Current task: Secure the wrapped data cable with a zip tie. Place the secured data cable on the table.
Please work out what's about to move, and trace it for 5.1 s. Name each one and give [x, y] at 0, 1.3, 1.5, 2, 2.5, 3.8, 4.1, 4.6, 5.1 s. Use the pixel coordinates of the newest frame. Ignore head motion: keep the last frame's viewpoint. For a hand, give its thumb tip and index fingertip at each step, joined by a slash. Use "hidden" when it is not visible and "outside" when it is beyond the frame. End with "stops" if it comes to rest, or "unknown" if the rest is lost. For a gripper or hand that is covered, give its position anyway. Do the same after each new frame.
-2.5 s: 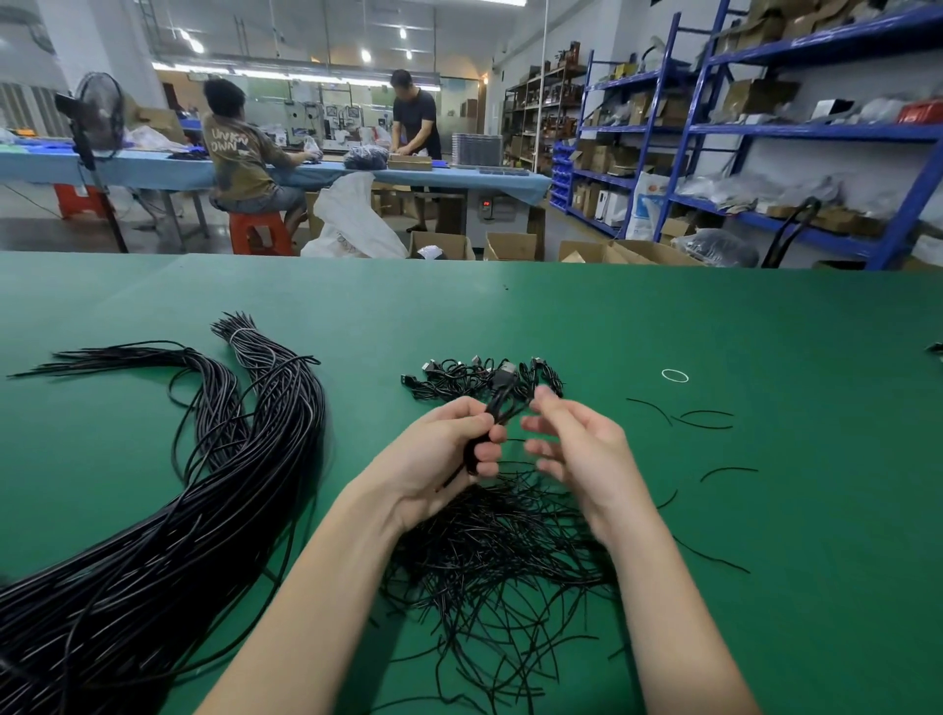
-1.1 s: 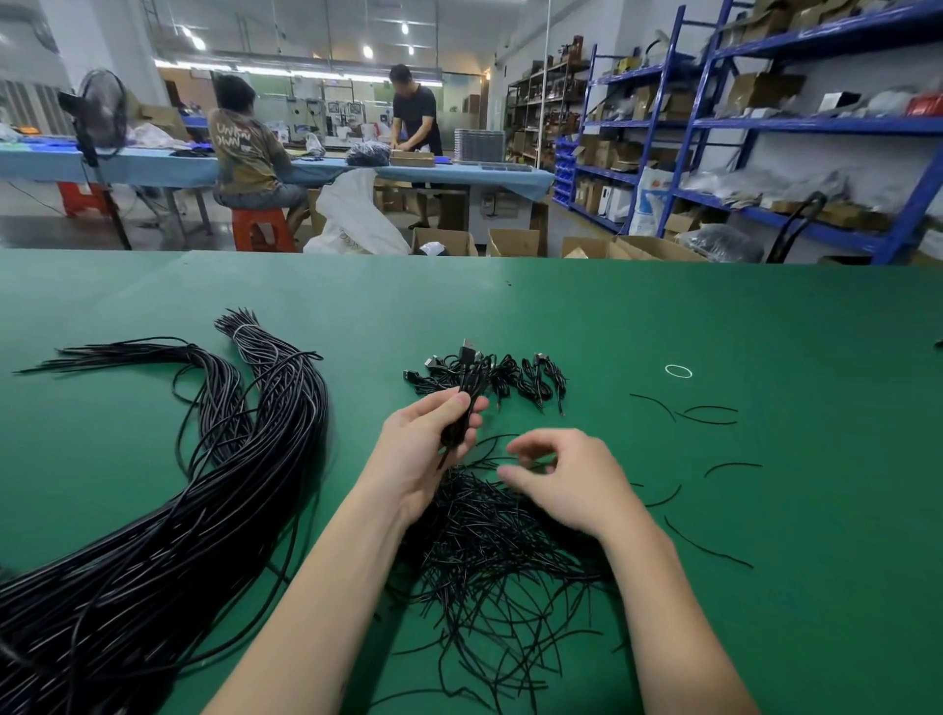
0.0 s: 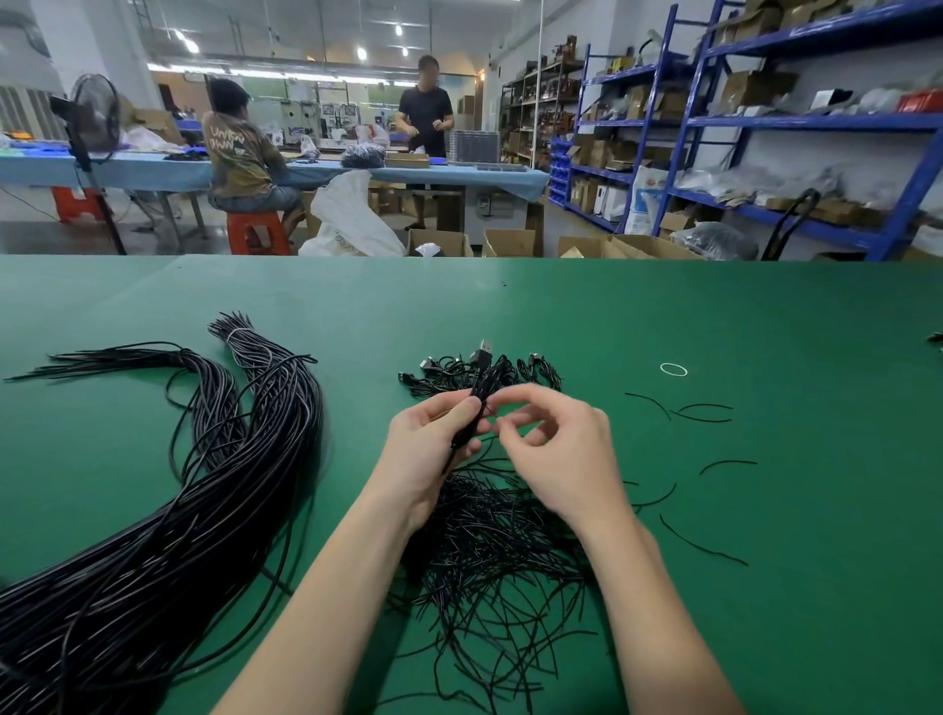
black USB data cable: [474, 405] [488, 398] [495, 398] [490, 403] [487, 408] [519, 414] [513, 406] [498, 401] [525, 398]
black twist tie: [491, 414] [491, 395] [496, 395] [493, 403] [496, 408] [506, 410] [504, 402] [498, 395] [513, 393]
left hand: [479, 401]/[483, 397] [488, 401]/[493, 393] [498, 405]/[504, 393] [488, 399]/[501, 399] [489, 401]/[500, 392] [523, 421]/[530, 403] [519, 409]/[522, 398] [507, 400]/[482, 389] [531, 404]/[509, 398]
right hand: [501, 423]/[488, 403] [497, 402]/[498, 397] [505, 401]/[505, 400] [498, 412]/[495, 410] [499, 414]/[500, 412] [516, 410]/[517, 410] [522, 390]/[519, 383] [507, 403]/[495, 379] [512, 392]/[515, 391]

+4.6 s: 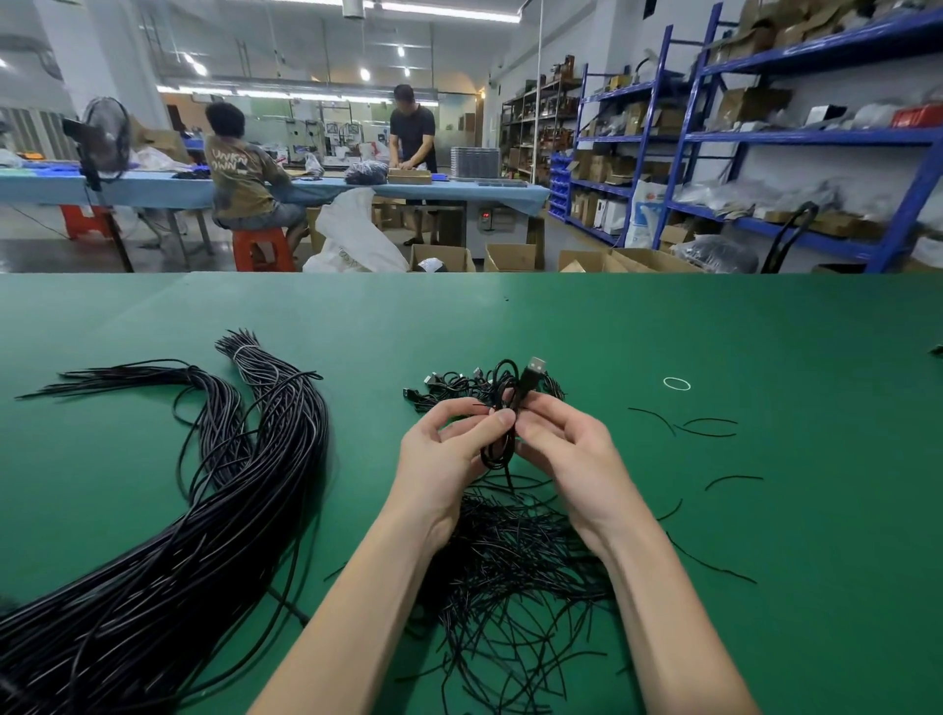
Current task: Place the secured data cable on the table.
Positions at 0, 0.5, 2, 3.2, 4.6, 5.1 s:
black USB data cable: [504, 419] [531, 415] [518, 413] [512, 379] [503, 398] [489, 388]
black twist tie: [504, 413] [519, 411] [512, 401] [517, 385] [522, 411] [512, 404]
left hand: [513, 418]/[488, 407] [537, 422]/[514, 416] [518, 418]/[518, 407] [514, 409]/[518, 391] [508, 409]/[517, 400] [498, 400]/[508, 404]
right hand: [512, 421]/[501, 397] [518, 409]/[521, 408] [515, 395]/[557, 401] [521, 385]/[517, 382] [525, 410]/[512, 414] [521, 424]/[504, 404]

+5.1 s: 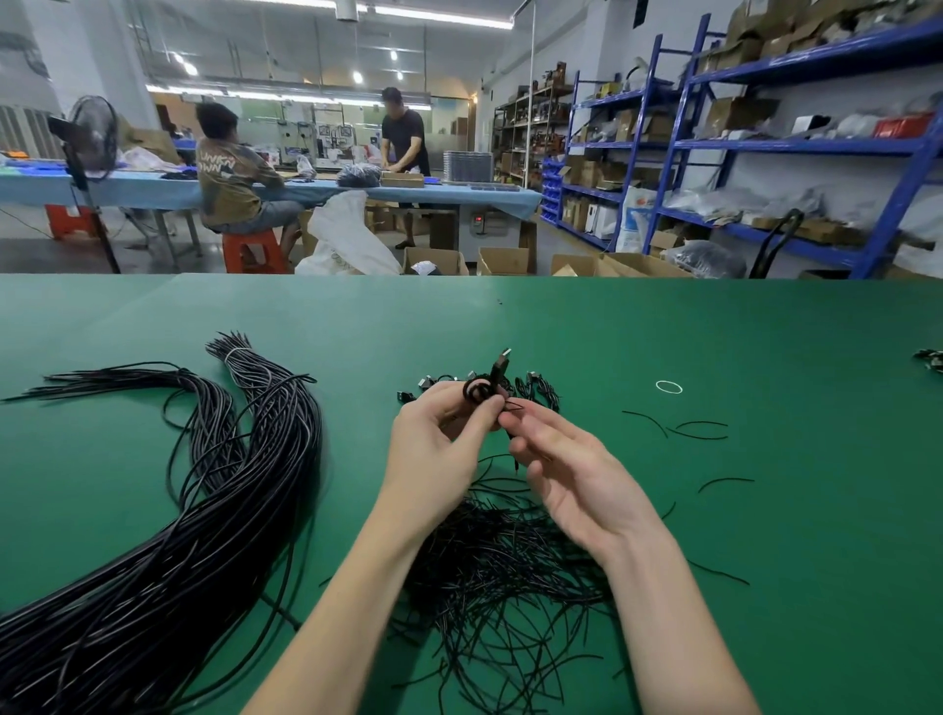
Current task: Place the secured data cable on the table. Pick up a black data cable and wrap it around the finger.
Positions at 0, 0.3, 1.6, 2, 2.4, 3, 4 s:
black USB data cable: [486, 391] [494, 403] [500, 410] [487, 440] [486, 431] [488, 420] [495, 430]
black twist tie: [510, 407] [516, 417] [510, 438] [494, 442] [495, 429] [499, 423] [503, 441]
left hand: [495, 403]/[505, 406] [503, 413]/[515, 412] [515, 416]/[519, 414] [497, 409]/[495, 433] [487, 427]/[493, 430] [486, 421]/[490, 412] [493, 447]/[501, 433]
right hand: [519, 427]/[501, 407] [515, 432]/[503, 421] [507, 444]/[504, 442] [494, 443]/[491, 441] [497, 428]/[499, 428] [512, 414]/[492, 439] [499, 460]/[498, 450]

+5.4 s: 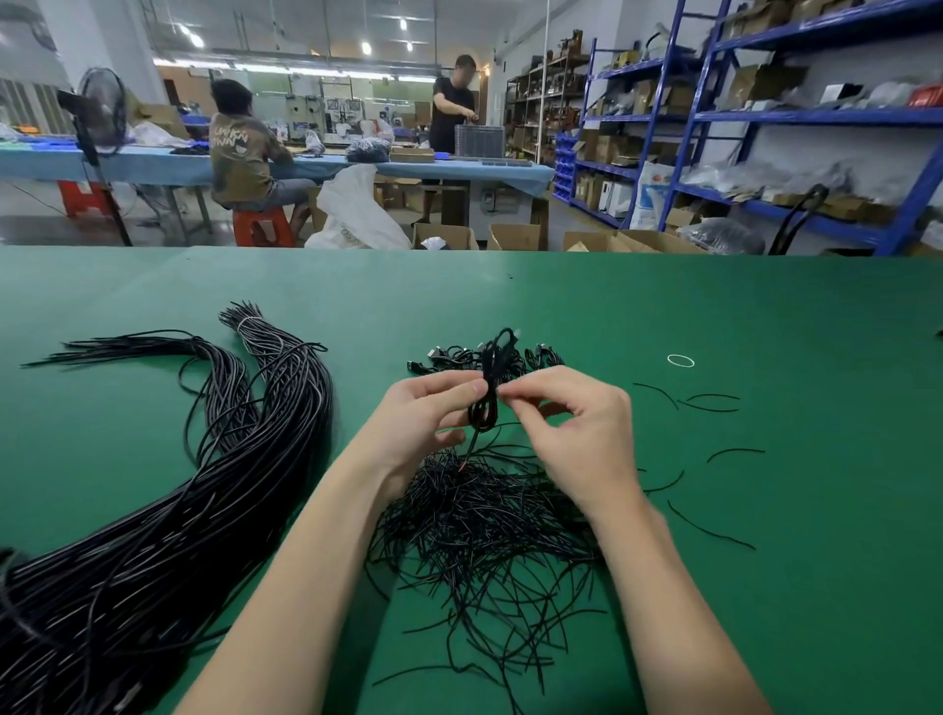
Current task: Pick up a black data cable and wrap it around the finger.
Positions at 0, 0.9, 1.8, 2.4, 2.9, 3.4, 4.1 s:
black USB data cable: [489, 386] [501, 375] [496, 375] [478, 387] [466, 366] [480, 354] [459, 368]
left hand: [487, 386]/[490, 381] [492, 380]/[498, 367] [489, 380]/[491, 368] [479, 386]/[477, 375] [465, 385]/[463, 367] [490, 364]/[478, 330] [456, 405]/[448, 414]
right hand: [509, 397]/[498, 390] [501, 391]/[506, 380] [504, 382]/[503, 373] [486, 406]/[486, 384] [504, 418]/[492, 417] [500, 420]/[489, 417] [494, 422]/[485, 417]

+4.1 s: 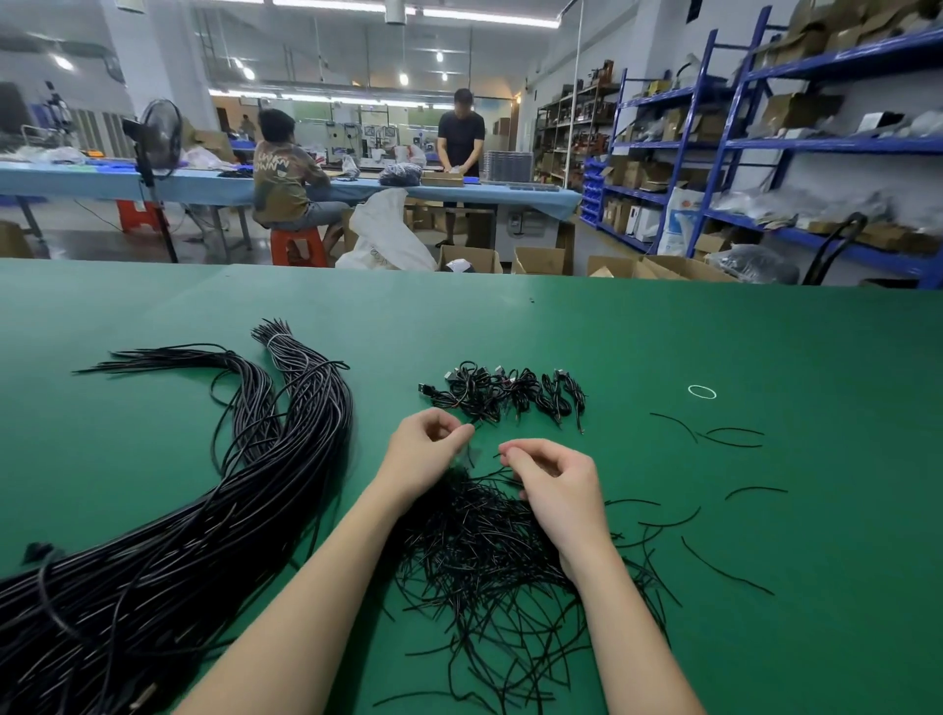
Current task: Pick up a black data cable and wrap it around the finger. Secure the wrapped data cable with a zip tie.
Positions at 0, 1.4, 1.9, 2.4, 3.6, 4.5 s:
black USB data cable: hidden [315, 404] [390, 334] [468, 317] [483, 452] [474, 461]
right hand: [506, 448]/[497, 443] [324, 416]/[307, 410] [438, 309]/[400, 308] [561, 214]/[517, 218] [496, 462]/[485, 473] [499, 473]/[501, 492]

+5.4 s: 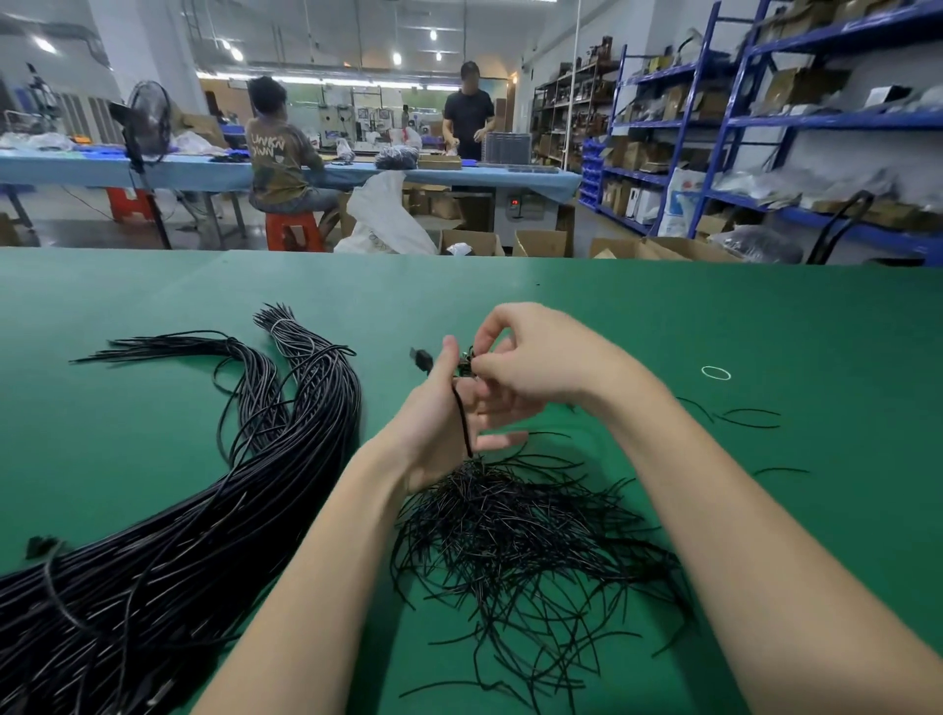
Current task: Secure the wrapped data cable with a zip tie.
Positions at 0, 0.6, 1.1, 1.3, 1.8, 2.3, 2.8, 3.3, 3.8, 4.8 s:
black USB data cable: [464, 413] [464, 396] [476, 430] [467, 422] [453, 391] [488, 442] [473, 408] [479, 406] [483, 414] [517, 430]
left hand: [460, 338]/[541, 388] [433, 319]/[535, 349] [479, 355]/[551, 426] [453, 350]/[526, 400] [414, 322]/[506, 347] [494, 368]/[548, 441] [447, 340]/[514, 375] [483, 359]/[523, 376] [513, 382]/[537, 389] [554, 418]/[558, 445]
right hand: [482, 362]/[476, 366] [484, 435]/[539, 481] [503, 389]/[551, 372] [477, 361]/[504, 384] [491, 434]/[535, 483] [497, 389]/[518, 408] [519, 431]/[517, 422] [499, 437]/[501, 443] [497, 439]/[504, 445] [492, 380]/[517, 405]

